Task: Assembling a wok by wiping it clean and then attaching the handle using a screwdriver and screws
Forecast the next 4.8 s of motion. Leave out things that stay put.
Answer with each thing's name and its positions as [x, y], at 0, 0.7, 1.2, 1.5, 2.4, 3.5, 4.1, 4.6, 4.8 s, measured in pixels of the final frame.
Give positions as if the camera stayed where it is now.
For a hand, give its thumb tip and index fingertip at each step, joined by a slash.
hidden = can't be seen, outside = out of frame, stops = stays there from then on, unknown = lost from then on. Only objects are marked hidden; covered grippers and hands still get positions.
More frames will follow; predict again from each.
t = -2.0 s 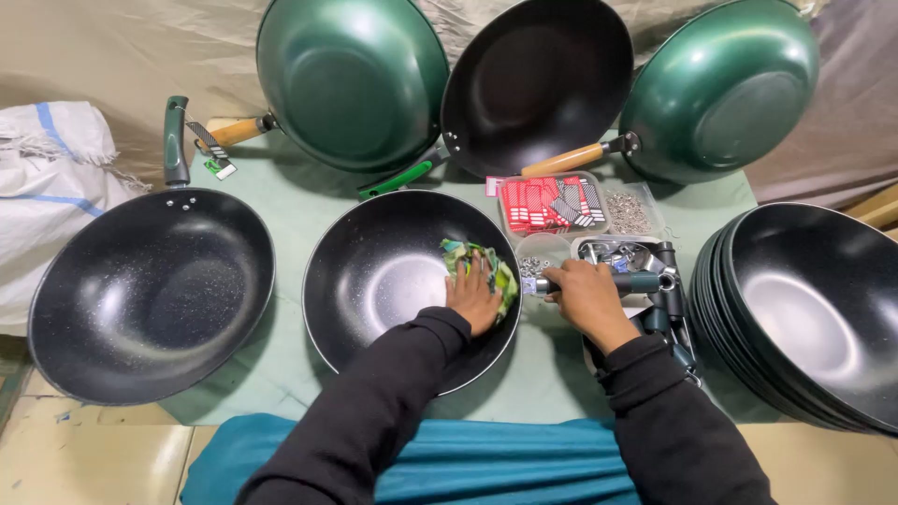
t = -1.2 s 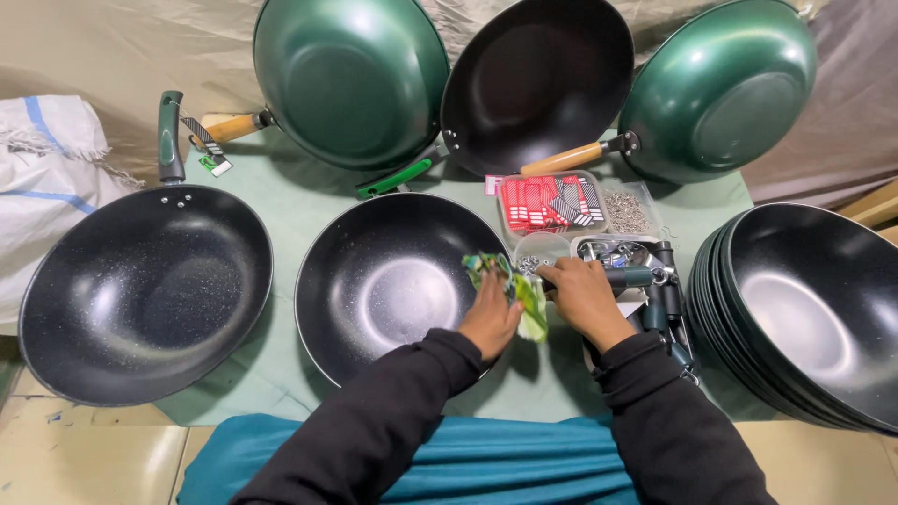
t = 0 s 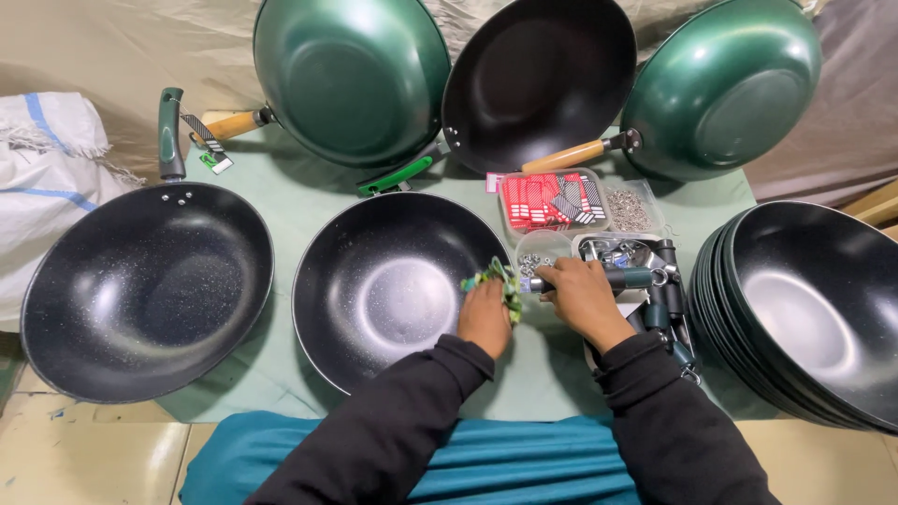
green patterned cloth: [498, 283] [495, 313] [491, 266] [501, 292] [458, 205] [308, 297] [465, 357] [501, 291] [506, 312]
left hand: [504, 305]/[499, 282] [493, 316]/[490, 298] [484, 270]/[474, 259] [502, 315]/[492, 290] [453, 209]/[461, 196] [304, 312]/[297, 299] [465, 389]/[467, 360] [500, 310]/[499, 283] [505, 325]/[500, 308]

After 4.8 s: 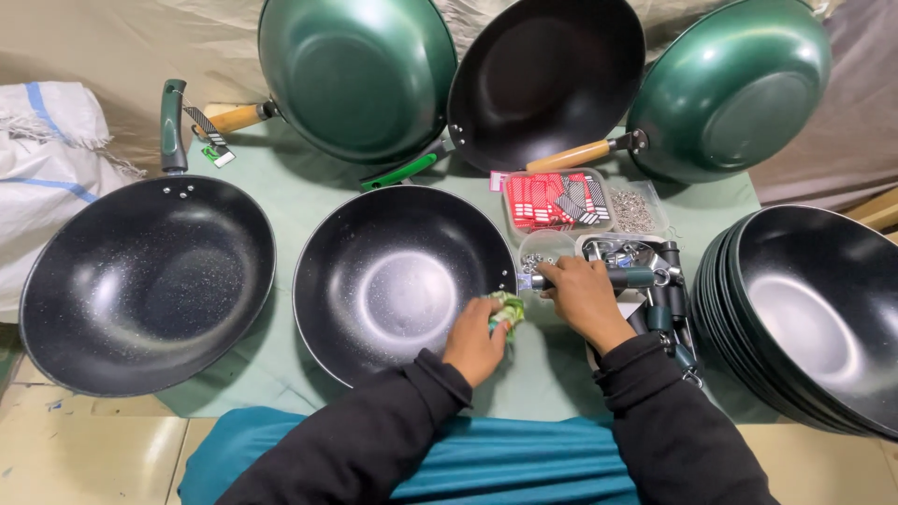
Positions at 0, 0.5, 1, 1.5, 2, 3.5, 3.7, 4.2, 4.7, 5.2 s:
green patterned cloth: [507, 311] [503, 273] [497, 311] [501, 267] [500, 322] [333, 230] [318, 260] [341, 347] [491, 353] [483, 255]
left hand: [505, 325]/[501, 307] [506, 286]/[506, 276] [499, 324]/[498, 312] [505, 280]/[502, 267] [500, 334]/[498, 322] [323, 234]/[314, 223] [308, 265]/[303, 256] [329, 357]/[330, 354] [476, 356]/[483, 342] [472, 272]/[475, 255]

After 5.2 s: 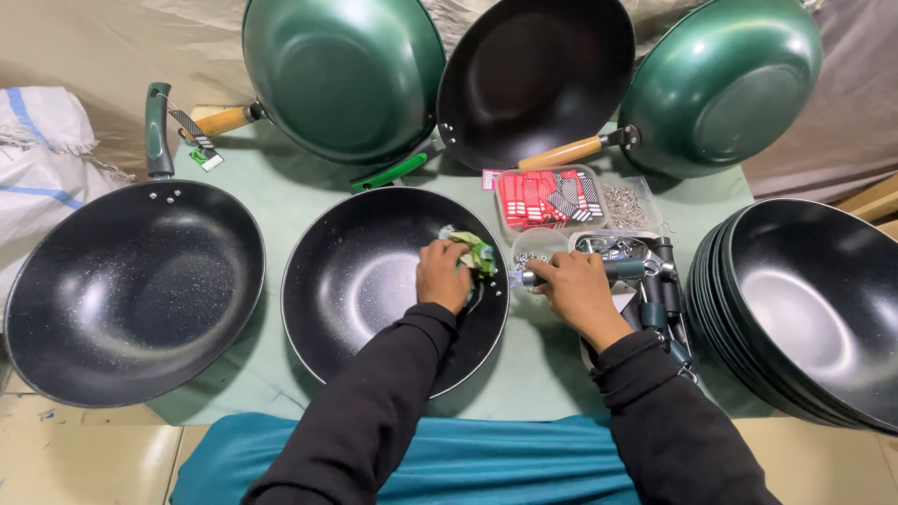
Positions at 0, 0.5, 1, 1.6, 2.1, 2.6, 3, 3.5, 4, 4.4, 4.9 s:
green patterned cloth: [474, 254] [481, 318] [449, 247] [391, 336] [468, 273] [366, 273] [435, 336] [428, 234] [351, 290] [452, 351] [504, 248]
left hand: [463, 271]/[466, 253] [473, 343]/[476, 326] [435, 269]/[443, 250] [378, 335]/[373, 338] [455, 287]/[465, 278] [373, 290]/[364, 289] [421, 341]/[422, 346] [422, 252]/[425, 235] [358, 308]/[347, 308] [432, 373]/[446, 351] [481, 268]/[501, 248]

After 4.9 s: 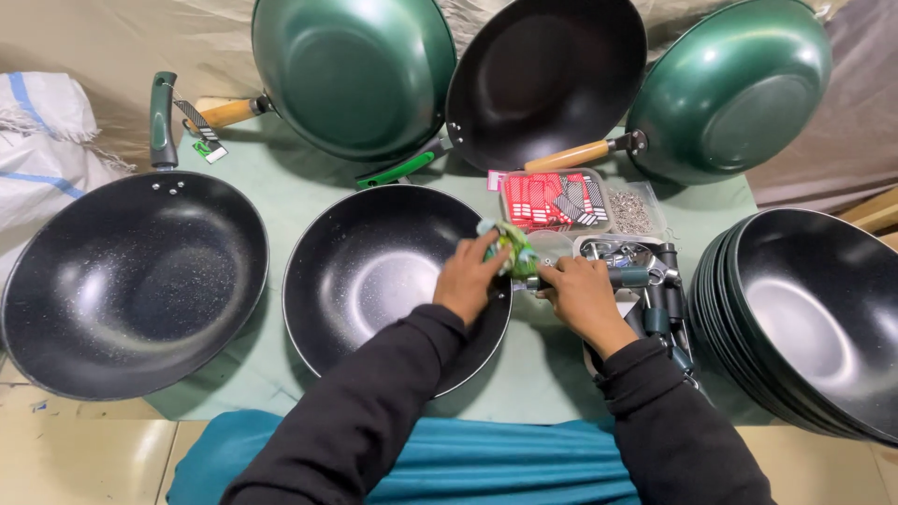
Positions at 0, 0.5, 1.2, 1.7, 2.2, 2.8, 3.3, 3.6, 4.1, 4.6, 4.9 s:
green patterned cloth: [511, 250] [421, 179] [318, 223] [297, 278] [336, 357] [502, 320] [517, 270] [515, 276] [512, 276] [518, 293] [532, 283]
left hand: [486, 269]/[507, 249] [414, 181]/[414, 186] [305, 237]/[301, 230] [311, 312]/[276, 288] [365, 384]/[337, 381] [507, 357]/[494, 327] [518, 288]/[516, 271] [517, 301]/[518, 289] [517, 303]/[518, 288] [517, 324]/[505, 263] [534, 335]/[508, 257]
right hand: [541, 295]/[538, 271] [539, 298]/[534, 272] [537, 295]/[531, 271] [536, 295]/[532, 271] [539, 294]/[532, 271] [538, 297]/[533, 270] [541, 298]/[541, 280] [539, 299]/[538, 276] [540, 300]/[536, 265] [527, 285]/[522, 253] [529, 287]/[519, 248]

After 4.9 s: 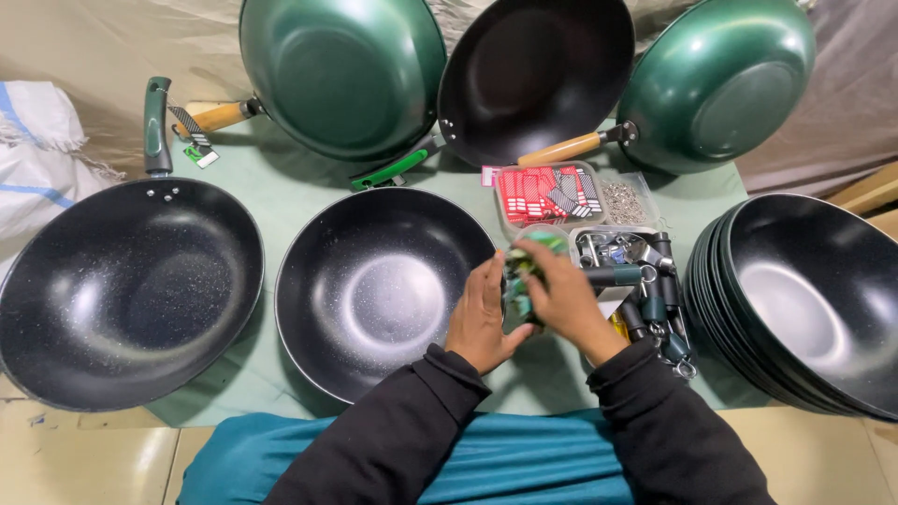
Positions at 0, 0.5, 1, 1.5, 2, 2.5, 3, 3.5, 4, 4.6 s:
green patterned cloth: [526, 275] [542, 249] [591, 264] [547, 257] [592, 259] [586, 265] [538, 262] [624, 269] [543, 258] [628, 264]
left hand: [530, 326]/[501, 249] [506, 330]/[493, 282] stops
right hand: [523, 278]/[512, 241] [515, 268]/[529, 227] [593, 243]/[601, 242] [525, 268]/[535, 254] [592, 241]/[602, 247] [574, 259]/[583, 244] [513, 290]/[523, 261] [629, 242]/[639, 246] [517, 276]/[529, 254] [618, 250]/[634, 235]

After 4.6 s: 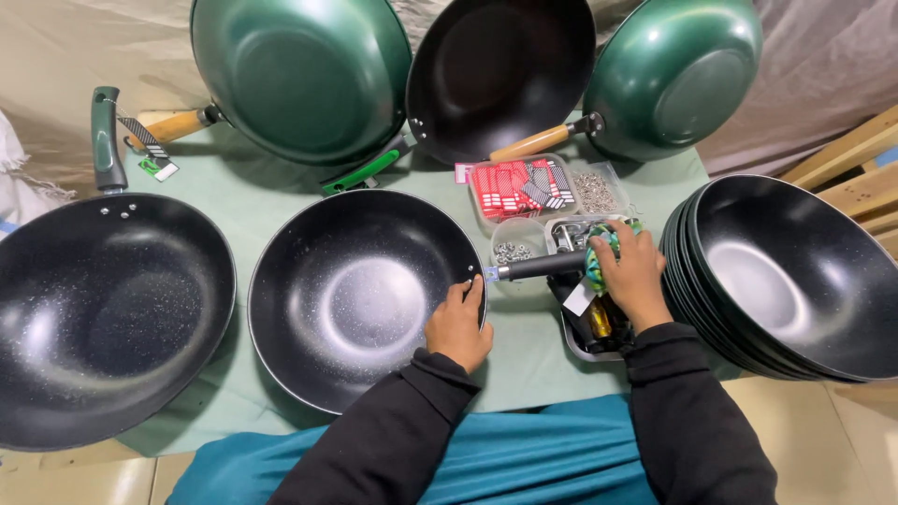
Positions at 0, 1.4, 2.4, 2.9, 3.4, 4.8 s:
green patterned cloth: [603, 252] [616, 258] [534, 265] [495, 297] [520, 270] [534, 283]
right hand: [593, 239]/[607, 224] [611, 236]/[620, 244] [497, 293]/[482, 260] [500, 315]/[484, 276] [497, 287]/[486, 277] [490, 301]/[494, 303]

